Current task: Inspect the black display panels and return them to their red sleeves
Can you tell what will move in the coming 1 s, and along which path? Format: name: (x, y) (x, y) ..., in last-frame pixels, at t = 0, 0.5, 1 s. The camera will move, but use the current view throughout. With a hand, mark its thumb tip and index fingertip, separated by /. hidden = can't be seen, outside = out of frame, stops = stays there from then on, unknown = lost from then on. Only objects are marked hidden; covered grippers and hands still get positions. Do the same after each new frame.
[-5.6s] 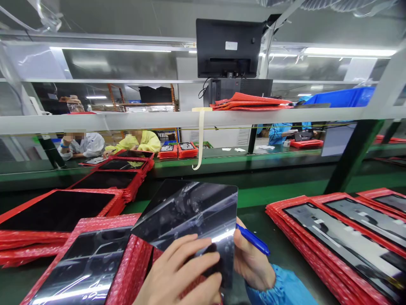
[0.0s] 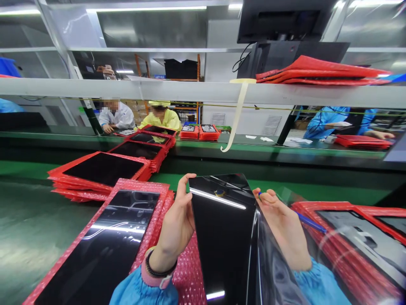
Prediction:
black display panel with clear film: (230, 241) (233, 243) (201, 252)
blue pen: (298, 217) (273, 221) (257, 214)
left hand: (193, 191)/(192, 174) (197, 190)/(197, 179) (184, 215)/(183, 208)
right hand: (266, 198)/(275, 195) (244, 204)/(253, 188) (245, 204)/(244, 203)

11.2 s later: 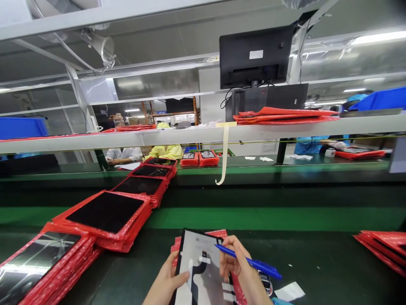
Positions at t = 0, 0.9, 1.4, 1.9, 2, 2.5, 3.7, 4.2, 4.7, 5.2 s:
black display panel with clear film: (203, 275) (204, 231) (203, 234) (200, 236) (197, 234) (204, 234) (206, 238) (203, 232) (219, 237) (224, 232)
blue pen: (251, 263) (281, 284) (281, 280) (305, 270) (301, 269) (284, 273) (287, 265) (280, 260) (284, 263) (288, 266)
left hand: (192, 266)/(187, 250) (187, 215)/(174, 202) (185, 215)/(173, 203) (181, 213)/(170, 201) (179, 213)/(168, 201) (186, 217)/(172, 199) (189, 225)/(173, 203) (191, 226)/(187, 214) (205, 246)/(223, 242) unknown
right hand: (232, 236)/(222, 244) (241, 243)/(263, 274) (235, 242)/(254, 268) (267, 224)/(249, 230) (253, 220)/(242, 228) (237, 238)/(235, 238) (239, 238)/(246, 253) (244, 216)/(237, 215) unknown

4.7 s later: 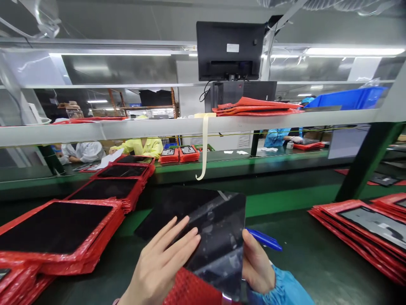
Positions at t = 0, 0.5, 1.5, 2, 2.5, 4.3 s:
black display panel with clear film: (200, 237) (205, 230) (161, 217) (164, 237) (162, 233) (177, 239)
blue pen: (264, 250) (268, 253) (234, 276) (259, 271) (261, 278) (251, 284)

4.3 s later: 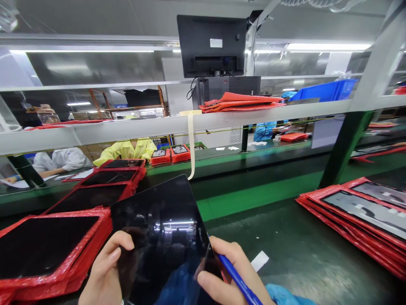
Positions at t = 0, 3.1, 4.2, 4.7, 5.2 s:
black display panel with clear film: (164, 246) (211, 249) (215, 258) (212, 262) (207, 263)
blue pen: (240, 282) (258, 230) (250, 213) (257, 213) (254, 216)
right hand: (201, 276)/(200, 238) (234, 211)/(244, 210) (224, 201)/(230, 197) (227, 196)/(228, 197) (223, 201)/(230, 199)

